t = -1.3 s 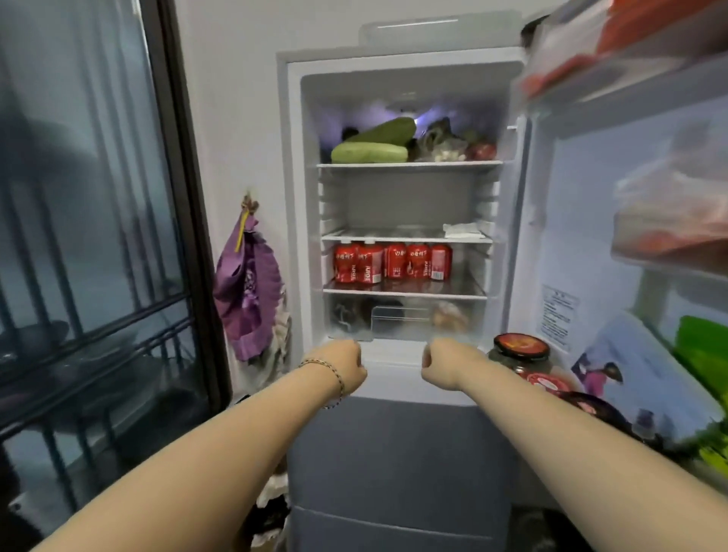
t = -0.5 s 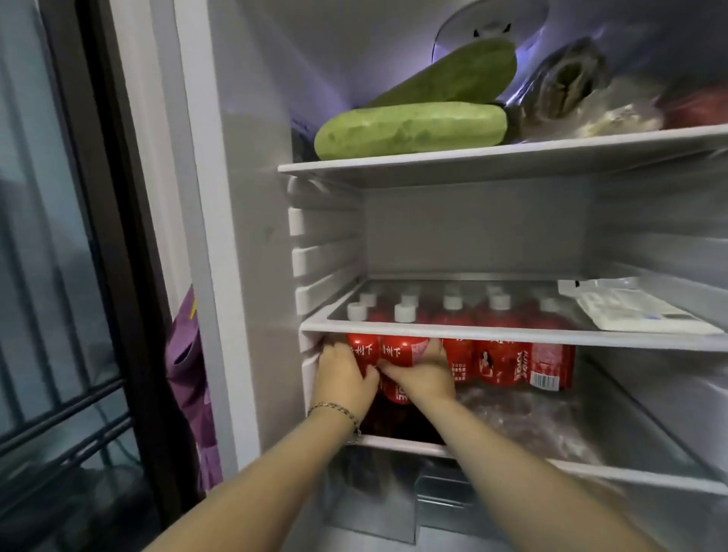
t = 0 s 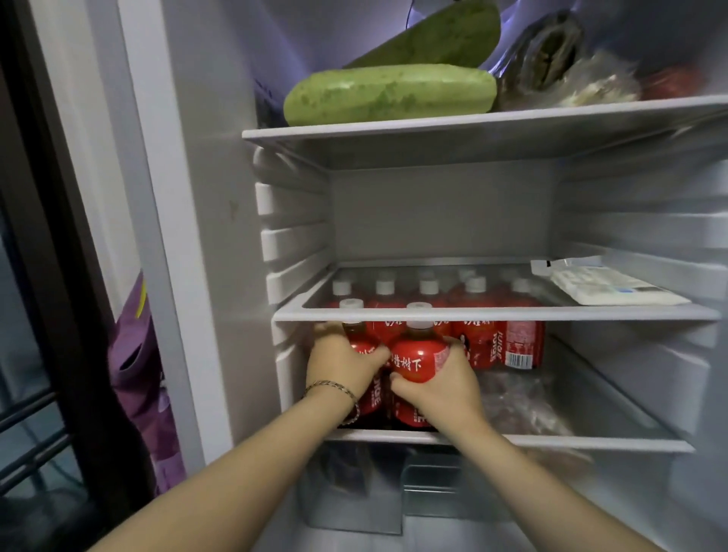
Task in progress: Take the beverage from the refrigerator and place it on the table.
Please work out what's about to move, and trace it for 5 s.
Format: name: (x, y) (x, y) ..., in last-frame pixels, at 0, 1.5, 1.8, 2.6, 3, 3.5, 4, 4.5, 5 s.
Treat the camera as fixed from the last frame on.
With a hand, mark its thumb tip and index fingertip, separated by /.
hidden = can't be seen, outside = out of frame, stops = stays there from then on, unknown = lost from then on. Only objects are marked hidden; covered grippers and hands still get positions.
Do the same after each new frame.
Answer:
red juice bottle with white cap: (357, 373) (364, 433) (379, 428) (366, 422) (360, 416) outside hidden hidden hidden
red juice bottle with white cap: (417, 369) (463, 419) (477, 431) (460, 417) (452, 416) outside hidden hidden hidden
red juice bottle with white cap: (521, 332) (521, 332) (519, 328) (534, 388) (548, 407) (526, 500) hidden hidden hidden
left hand: (390, 347)/(367, 337) (435, 392)/(433, 357) (449, 388)/(449, 357) (444, 371)/(435, 351) (448, 370)/(447, 349) (436, 462)/(402, 425) unknown
right hand: (387, 378)/(424, 338) (496, 348)/(492, 343) (482, 354)/(517, 332) (498, 352)/(539, 345) (537, 344)/(556, 358) (439, 403)/(477, 409) unknown

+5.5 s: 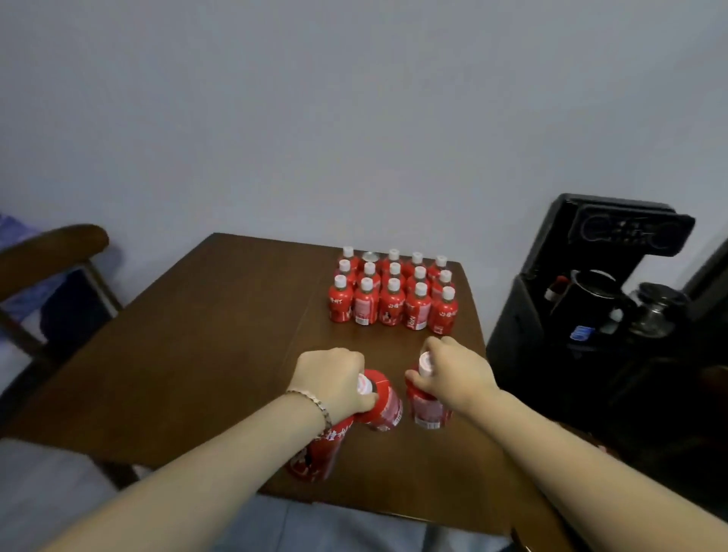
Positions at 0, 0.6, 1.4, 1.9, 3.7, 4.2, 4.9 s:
red juice bottle with white cap: (318, 448) (250, 335) (321, 316) (355, 306) (349, 297) (349, 297) hidden
red juice bottle with white cap: (379, 401) (285, 304) (328, 307) (384, 305) (373, 296) (373, 296) hidden
red juice bottle with white cap: (428, 398) (330, 311) (326, 297) (326, 297) (326, 297) (326, 297) hidden
left hand: (383, 384)/(365, 370) (294, 322)/(292, 312) (334, 321)/(336, 312) (371, 316)/(368, 308) (344, 318)/(334, 328) (393, 333)/(392, 336) unknown
right hand: (401, 365)/(417, 348) (328, 303)/(344, 301) (331, 347)/(328, 316) (371, 327)/(393, 312) (356, 328)/(354, 327) (410, 343)/(414, 349) unknown

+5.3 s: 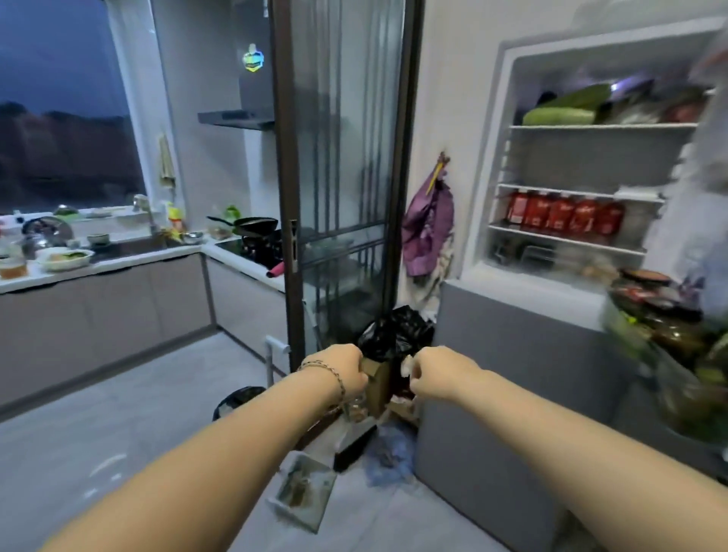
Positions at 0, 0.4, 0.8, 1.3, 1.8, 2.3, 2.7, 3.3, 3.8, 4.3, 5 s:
red juice bottle with white cap: (582, 216) (582, 216) (582, 216) (594, 212) (583, 218) (567, 212) (569, 214) (547, 212) (526, 217) (531, 222) (528, 223)
red juice bottle with white cap: (560, 214) (560, 214) (560, 214) (560, 214) (560, 214) (560, 214) (560, 214) (560, 214) (572, 211) (575, 220) (557, 212)
left hand: (366, 370)/(360, 373) (455, 269)/(453, 273) (504, 240)/(504, 243) (542, 216)/(542, 219) (549, 213)/(552, 213) (569, 203)/(568, 194) (575, 189)/(566, 203) (565, 195)/(551, 197) (543, 200)/(532, 203) (555, 206)/(542, 206) (563, 210)/(558, 206)
right hand: (415, 381)/(420, 388) (493, 282)/(493, 287) (538, 251)/(539, 255) (576, 221)/(602, 218) (565, 224)/(590, 219) (548, 220)/(577, 216) (553, 223)/(579, 214) (531, 226)/(552, 209) (561, 210)/(572, 213) (574, 208)/(587, 216) (546, 224)/(568, 192)

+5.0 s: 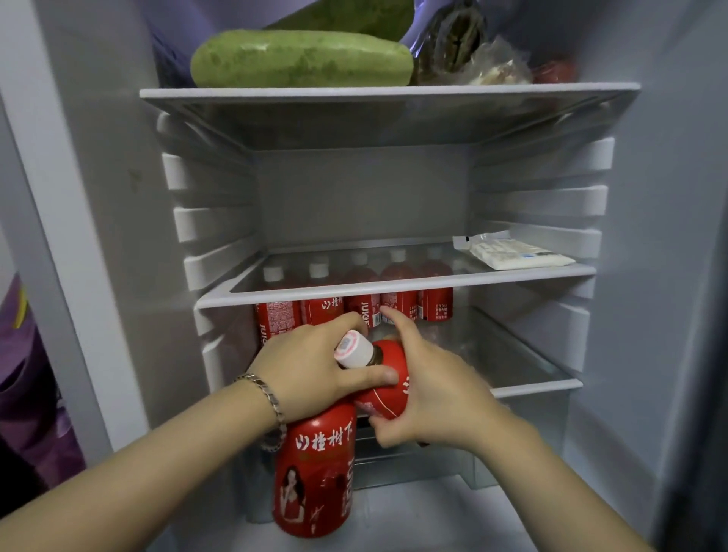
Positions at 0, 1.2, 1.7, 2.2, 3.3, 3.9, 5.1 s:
red juice bottle with white cap: (315, 467) (307, 461) (304, 477) (222, 527) hidden hidden hidden
red juice bottle with white cap: (384, 377) (401, 422) (397, 434) (327, 459) hidden hidden hidden
red juice bottle with white cap: (436, 289) (440, 331) (453, 356) (410, 429) hidden hidden hidden
left hand: (404, 375)/(368, 344) (403, 357)/(370, 376) (412, 369)/(371, 382) (370, 393)/(322, 397) unknown
right hand: (363, 422)/(375, 296) (407, 361)/(444, 329) (431, 300)/(449, 307) (356, 361)/(373, 343) unknown

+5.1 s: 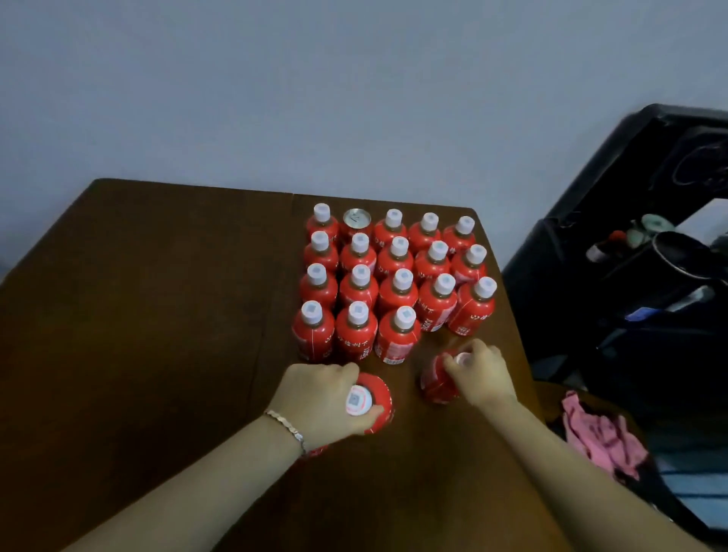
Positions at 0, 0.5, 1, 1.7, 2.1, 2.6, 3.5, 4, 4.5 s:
red juice bottle with white cap: (315, 442) (374, 410) (425, 383) (369, 355) (322, 365) (316, 370) (289, 397) hidden hidden
red juice bottle with white cap: (370, 403) (423, 388) (461, 377) (483, 332) (475, 339) (475, 339) (475, 339) hidden hidden
red juice bottle with white cap: (444, 377) (435, 332) (436, 335) (436, 335) (436, 335) (436, 335) (436, 335) hidden hidden
right hand: (443, 352)/(457, 347) (436, 312)/(448, 295) (434, 407)/(446, 360) (466, 314)/(500, 321) (423, 379)/(440, 381) (395, 406)/(394, 398) outside unknown

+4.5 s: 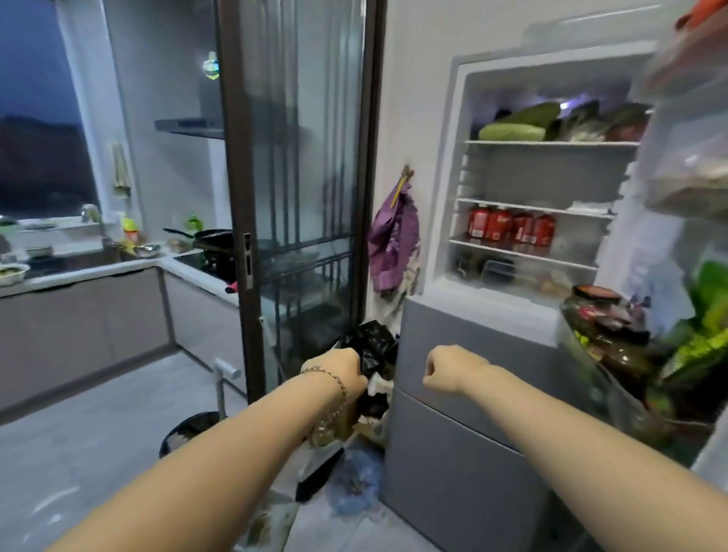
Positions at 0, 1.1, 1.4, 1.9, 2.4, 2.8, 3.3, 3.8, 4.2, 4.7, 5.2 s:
red juice bottle with white cap: (498, 224) (498, 224) (504, 223) (495, 223) (489, 224) (489, 225) (489, 226) (480, 228) (465, 238) (454, 246) (455, 245)
red juice bottle with white cap: (543, 230) (543, 230) (543, 230) (543, 230) (543, 230) (547, 226) (520, 231) (510, 229) (489, 231) (483, 238) (484, 240)
left hand: (364, 374)/(356, 377) (481, 228)/(481, 231) (479, 227)/(480, 230) (504, 212)/(498, 207) (503, 208)/(494, 209) (504, 209)/(495, 210) (503, 209)/(498, 208) (499, 214)/(484, 212) (487, 223)/(484, 224) (486, 224)/(479, 230) (487, 224)/(479, 230)
right hand: (424, 376)/(428, 379) (493, 232)/(504, 229) (491, 227)/(513, 227) (475, 236)/(499, 228) (527, 237)/(553, 237) (529, 233)/(556, 234) (506, 233)/(530, 224) (495, 241)/(515, 219) (480, 249)/(490, 224) (504, 227)/(507, 225) (512, 228)/(531, 228)

